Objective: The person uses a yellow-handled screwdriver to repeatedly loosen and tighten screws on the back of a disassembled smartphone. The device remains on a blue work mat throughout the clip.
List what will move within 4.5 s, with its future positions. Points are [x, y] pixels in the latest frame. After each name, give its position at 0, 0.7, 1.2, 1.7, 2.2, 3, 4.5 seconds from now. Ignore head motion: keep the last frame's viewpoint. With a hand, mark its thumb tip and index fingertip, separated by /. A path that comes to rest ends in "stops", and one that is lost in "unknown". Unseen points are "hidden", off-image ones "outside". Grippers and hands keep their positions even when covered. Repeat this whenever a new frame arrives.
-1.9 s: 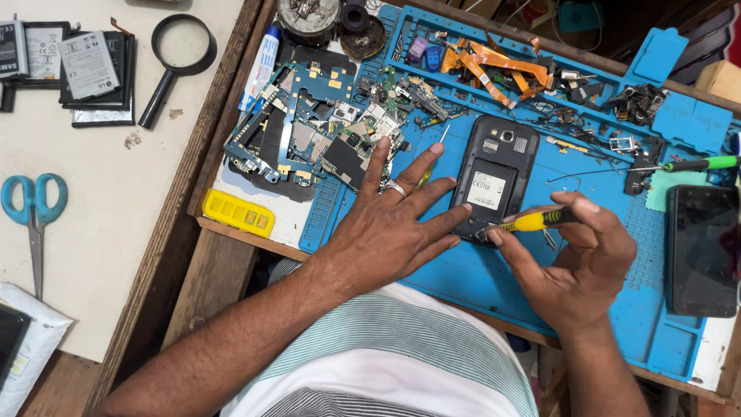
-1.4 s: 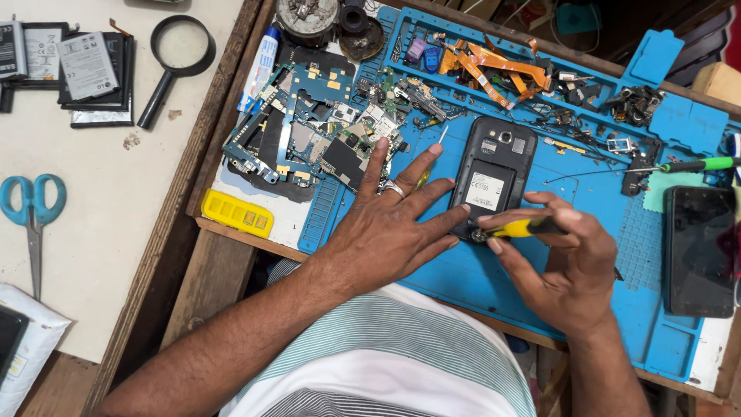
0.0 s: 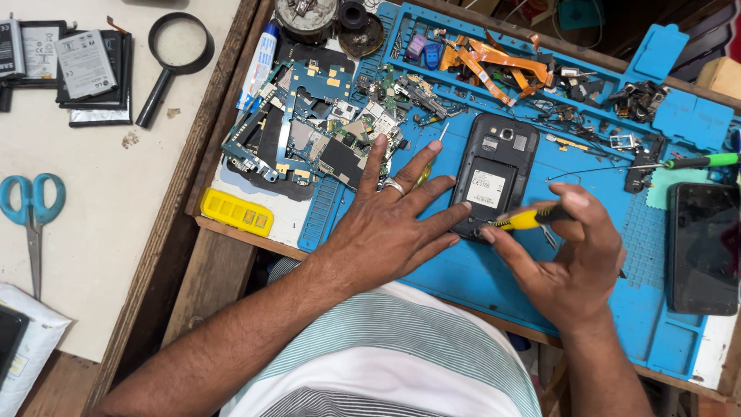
yellow and black screwdriver: [524, 219] [525, 224] [522, 222] [605, 200] [557, 206] [555, 212] [544, 225]
right hand: [483, 245]/[555, 196] [489, 232]/[562, 197] [494, 235]/[555, 201] [558, 221]/[665, 166] [522, 231]/[608, 169] [523, 236]/[603, 177] [511, 240]/[584, 204]

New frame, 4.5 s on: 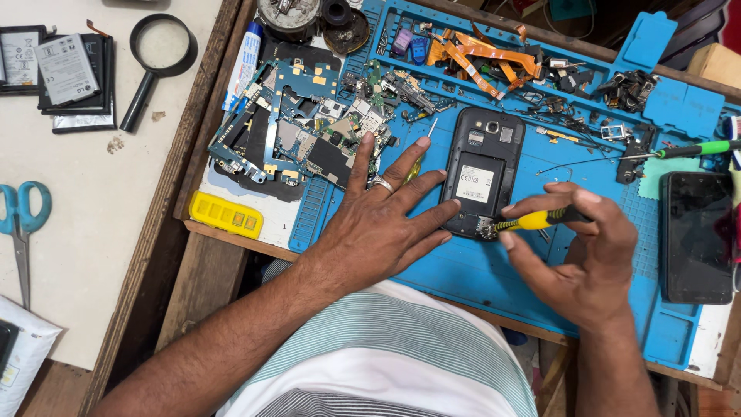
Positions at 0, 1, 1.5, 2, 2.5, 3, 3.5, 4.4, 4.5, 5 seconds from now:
yellow and black screwdriver: [534, 220] [534, 216] [535, 216] [540, 213] [607, 194] [561, 185] [500, 263] [498, 266] [499, 265] [509, 255]
black smartphone without back cover: [482, 174] [481, 172] [483, 172] [482, 172] [464, 182] [490, 196] [470, 199] [466, 213] [466, 213] [472, 202]
left hand: [446, 244]/[449, 210] [446, 242]/[449, 210] [447, 242]/[452, 211] [446, 242]/[451, 210] [453, 259]/[440, 222] [464, 273]/[454, 223] [444, 212]/[426, 123] [435, 196]/[445, 185] [430, 193]/[446, 182] [417, 179]/[445, 166]
right hand: [503, 235]/[572, 198] [502, 233]/[572, 192] [500, 229]/[586, 186] [505, 233]/[579, 179] [558, 203]/[675, 160] [555, 214]/[537, 206] [508, 236]/[482, 221] [495, 238]/[478, 229] [497, 235]/[480, 228] [506, 224]/[481, 220]

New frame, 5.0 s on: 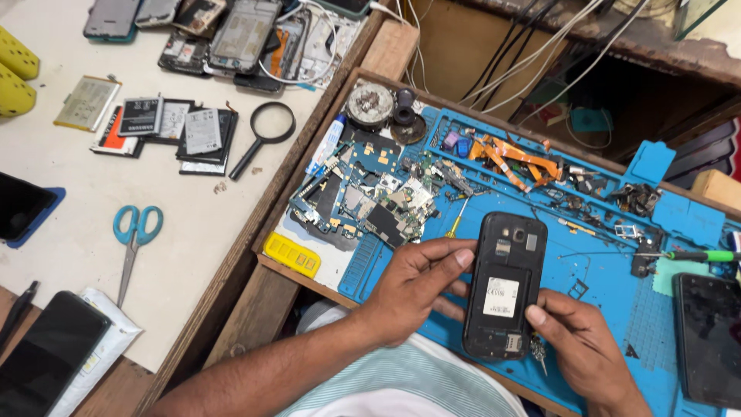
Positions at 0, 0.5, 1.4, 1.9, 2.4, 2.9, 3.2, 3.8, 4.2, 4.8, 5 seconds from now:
yellow and black screwdriver: [537, 344] [537, 342] [554, 276] [576, 292] [567, 290] [559, 289] [557, 290] [544, 306] [545, 313] [550, 308] [545, 313]
black smartphone without back cover: [505, 286] [510, 280] [515, 265] [503, 269] stops
left hand: [463, 257]/[485, 251] [471, 264]/[489, 247] [489, 315]/[492, 236] [478, 331]/[484, 301] stops
right hand: [534, 313]/[511, 307] [536, 309]/[516, 302] [540, 298]/[538, 302] [561, 308]/[576, 271] [538, 307]/[623, 260] [531, 307]/[600, 258] [530, 307]/[597, 260] [520, 319]/[579, 282] [517, 328]/[571, 293] [516, 327]/[581, 289] [519, 327]/[573, 290]

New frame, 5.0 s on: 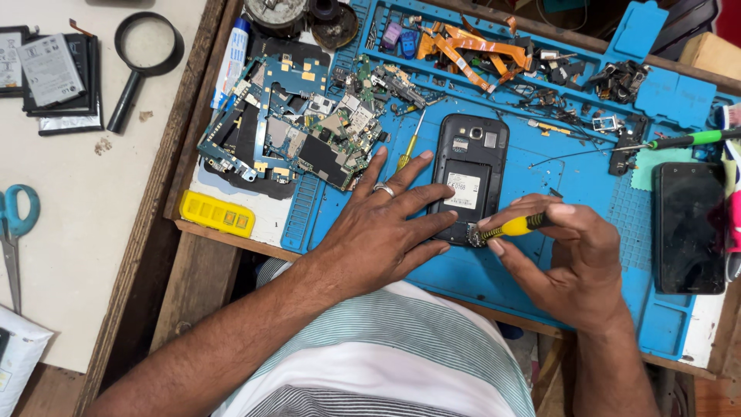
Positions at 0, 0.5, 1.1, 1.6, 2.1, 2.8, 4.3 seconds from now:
yellow and black screwdriver: [516, 226] [520, 219] [554, 196] [537, 195] [516, 229] [518, 229] [543, 206]
right hand: [490, 243]/[550, 198] [483, 247]/[551, 193] [517, 217]/[604, 172] [509, 218]/[590, 158] [486, 245]/[545, 211] [493, 250]/[550, 209] [515, 227]/[603, 167]

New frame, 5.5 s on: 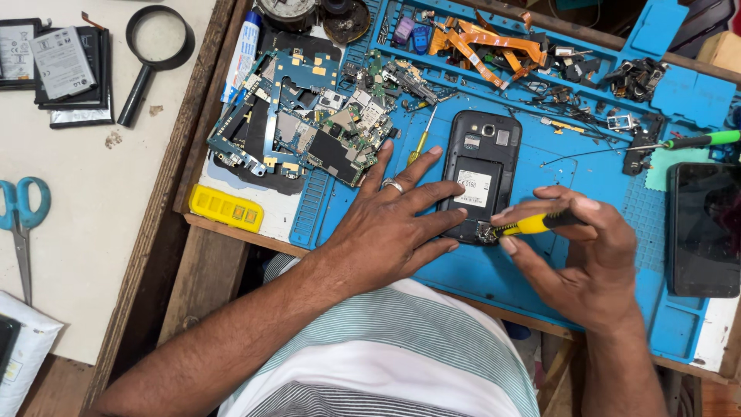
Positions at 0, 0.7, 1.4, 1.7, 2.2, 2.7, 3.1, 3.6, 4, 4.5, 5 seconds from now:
yellow and black screwdriver: [533, 225] [531, 230] [534, 217] [538, 212] [551, 205] [547, 204] [531, 226] [523, 233] [531, 223] [536, 216] [539, 218]
right hand: [502, 249]/[562, 202] [501, 249]/[566, 203] [500, 237]/[580, 183] [501, 237]/[581, 182] [511, 228]/[601, 166] [509, 228]/[593, 168] [494, 239]/[565, 208] [498, 248]/[556, 212] [503, 241]/[569, 200] [495, 231]/[582, 186] [497, 232]/[578, 189]

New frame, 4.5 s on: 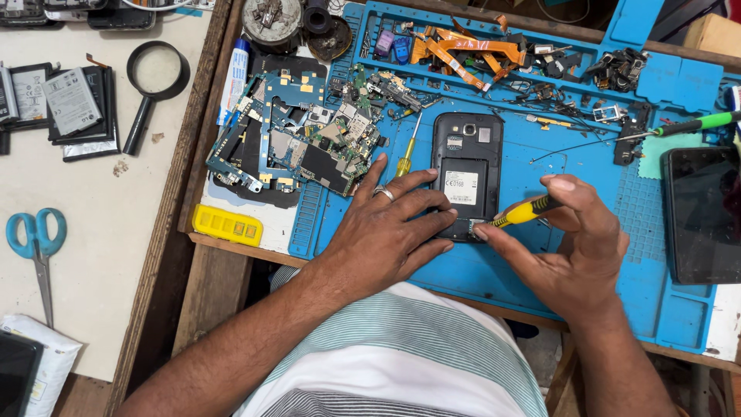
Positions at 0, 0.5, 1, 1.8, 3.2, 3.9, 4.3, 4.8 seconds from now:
yellow and black screwdriver: [521, 213] [523, 215] [520, 219] [578, 195] [519, 223] [511, 220] [507, 229] [518, 223]
right hand: [484, 231]/[560, 181] [486, 232]/[553, 184] [495, 236]/[553, 189] [535, 221]/[635, 153] [488, 236]/[542, 209] [486, 235]/[533, 197] [486, 253]/[524, 211] [492, 238]/[550, 206]

